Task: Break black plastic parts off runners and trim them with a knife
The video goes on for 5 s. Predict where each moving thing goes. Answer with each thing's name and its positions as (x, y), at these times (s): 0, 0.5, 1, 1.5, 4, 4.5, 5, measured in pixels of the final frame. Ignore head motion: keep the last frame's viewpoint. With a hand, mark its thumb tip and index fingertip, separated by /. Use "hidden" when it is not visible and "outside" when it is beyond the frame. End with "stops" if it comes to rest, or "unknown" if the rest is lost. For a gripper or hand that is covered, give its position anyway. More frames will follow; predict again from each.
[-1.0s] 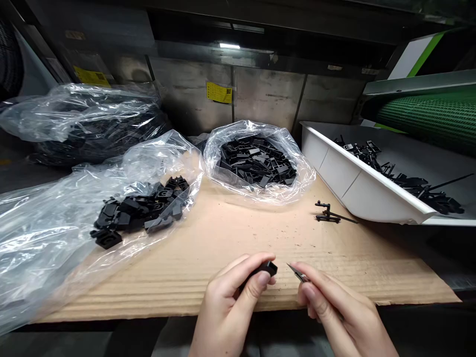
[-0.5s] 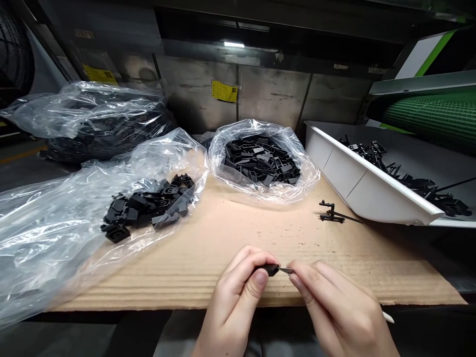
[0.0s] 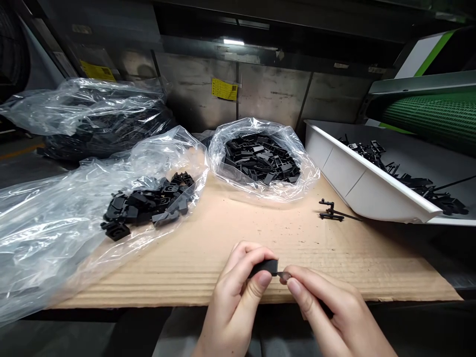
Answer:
utility knife: (289, 277) (287, 278) (327, 284) (331, 270) hidden (472, 125) (400, 163)
flat black plastic lever: (266, 267) (267, 266) (272, 266) (276, 223) hidden hidden hidden
black plastic runner: hidden hidden hidden hidden hidden (434, 154) (349, 200)
left hand: (266, 269)/(281, 267) (266, 272)/(277, 264) (266, 270)/(283, 264) (277, 218)/(284, 226) unknown
right hand: (292, 285)/(283, 294) (284, 283)/(300, 322) (320, 254)/(314, 272) (303, 247)/(289, 241) (378, 158)/(378, 153) (430, 133)/(427, 132) (346, 167)/(338, 182)

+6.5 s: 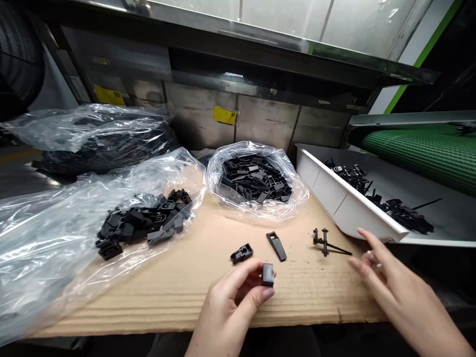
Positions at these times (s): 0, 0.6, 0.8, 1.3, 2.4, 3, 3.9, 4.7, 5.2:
utility knife: (374, 262) (289, 294) (307, 268) (286, 284) (294, 290) (280, 294) (294, 317) (285, 296) (300, 295)
black plastic block clip: (267, 275) (271, 284) (272, 285) (273, 284) (267, 281) (266, 288) (271, 294) (267, 291) (271, 298)
left hand: (266, 288)/(270, 269) (267, 289)/(279, 278) (268, 294)/(279, 280) (265, 289)/(278, 276) (266, 284)/(264, 258) (263, 289)/(280, 281) (265, 295)/(286, 289) (268, 297)/(278, 290) (264, 299)/(281, 295)
right hand: (349, 260)/(353, 232) (297, 294)/(285, 298) (314, 280)/(302, 270) (290, 282)/(283, 297) (298, 303)/(286, 289) (287, 300)/(277, 312) (294, 326)/(292, 349) (291, 305)/(281, 301) (304, 296)/(294, 309)

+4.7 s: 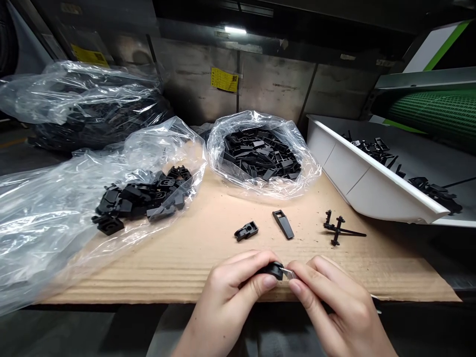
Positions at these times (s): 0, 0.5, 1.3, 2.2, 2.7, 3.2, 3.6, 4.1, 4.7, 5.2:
utility knife: (291, 275) (308, 275) (294, 343) (323, 274) (321, 281) (294, 279) (307, 245) (291, 270) (293, 265) (294, 267)
black plastic block clip: (272, 270) (276, 277) (280, 279) hidden hidden hidden hidden hidden hidden hidden
black plastic block clip: (246, 231) (246, 231) (246, 231) (246, 231) (249, 231) (275, 267) (276, 279) (277, 272) (278, 267) (281, 267)
left hand: (272, 276)/(284, 270) (269, 278)/(288, 276) (268, 279)/(289, 276) (249, 169)/(252, 154) (252, 241)/(250, 235) (274, 276)/(292, 265) (278, 282)/(292, 273) (273, 277)/(293, 266) (271, 274)/(290, 261) (271, 273)/(288, 254)
right hand: (297, 284)/(286, 280) (313, 277)/(301, 288) (291, 314)/outside (304, 263)/(302, 279) (306, 262)/(295, 252) (301, 287)/(286, 287) (312, 260)/(302, 254) (297, 267)/(290, 286) (301, 264)/(295, 282) (291, 273)/(295, 303)

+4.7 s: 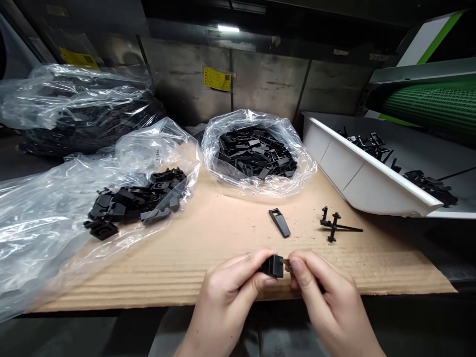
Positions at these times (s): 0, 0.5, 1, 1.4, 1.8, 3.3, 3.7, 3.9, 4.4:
utility knife: (289, 264) (290, 266) (297, 257) (305, 268) (289, 271) (287, 280) (286, 276) (285, 270) (295, 275)
black plastic block clip: (273, 266) (277, 266) (276, 276) (262, 258) (263, 268) (262, 268) (264, 272) (264, 275) (264, 277)
left hand: (267, 274)/(285, 259) (267, 272)/(283, 252) (281, 284)/(295, 277) (270, 266)/(273, 257) (267, 272)/(280, 262) (266, 272)/(277, 267) (270, 276)/(278, 276) (272, 279)/(280, 285) (252, 278)/(274, 267)
right hand: (296, 262)/(291, 280) (287, 272)/(292, 302) (278, 256)/(289, 270) (308, 278)/(296, 269) (294, 280)/(280, 281) (294, 287)/(275, 277) (292, 285)/(283, 286) (291, 277)/(281, 263) (299, 277)/(297, 302)

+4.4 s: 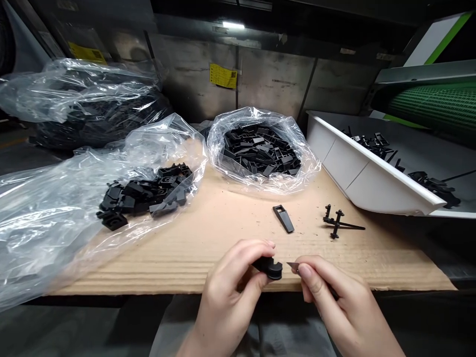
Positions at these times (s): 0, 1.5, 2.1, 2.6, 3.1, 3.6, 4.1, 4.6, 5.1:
utility knife: (298, 268) (318, 288) (300, 225) (309, 285) (321, 255) (302, 253) (301, 254) (303, 248) (300, 255)
flat black plastic lever: (283, 218) (283, 218) (282, 218) (276, 241) (268, 248) (276, 247) (279, 249) (279, 245) (279, 252)
left hand: (257, 269)/(279, 258) (281, 291)/(284, 274) (231, 239)/(239, 232) (287, 251)/(295, 241) (268, 249)/(265, 249) (269, 256)/(278, 249) (272, 257)/(282, 249) (276, 257)/(282, 248) (271, 260)/(284, 254)
right hand: (302, 269)/(300, 292) (290, 257)/(292, 260) (288, 226)/(290, 204) (285, 282)/(293, 236) (295, 241)/(292, 218) (305, 262)/(297, 256) (304, 260)/(299, 262) (306, 244)/(302, 246) (303, 261)/(294, 259)

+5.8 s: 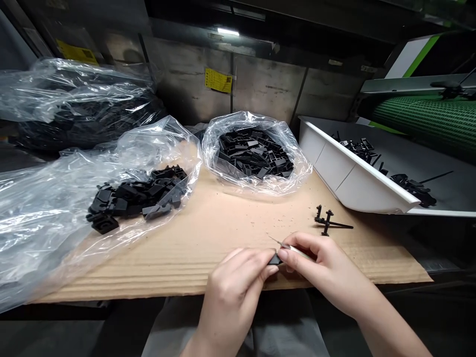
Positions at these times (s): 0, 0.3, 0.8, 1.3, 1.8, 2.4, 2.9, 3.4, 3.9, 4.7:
utility knife: (297, 251) (313, 251) (342, 281) (355, 275) (349, 276) (351, 274) (303, 296) (304, 265) (289, 250) (300, 253)
flat black plastic lever: (274, 260) (268, 258) (264, 260) (264, 261) (264, 261) (264, 263) (271, 259) (266, 255) (272, 256) (273, 259)
left hand: (270, 263)/(284, 261) (258, 254)/(276, 256) (254, 253)/(256, 266) (258, 254)/(260, 269) (255, 253)/(257, 269) (257, 255)/(258, 272) (271, 248)/(267, 229) (268, 255)/(276, 247) (268, 258)/(280, 248) (269, 260)/(283, 254)
right hand: (279, 249)/(278, 265) (296, 248)/(290, 261) (307, 274)/(287, 257) (316, 279)/(291, 269) (304, 279)/(285, 264) (310, 272)/(295, 276) (288, 283)/(280, 274) (296, 276)/(291, 237) (293, 260)/(283, 260) (303, 263)/(291, 255)

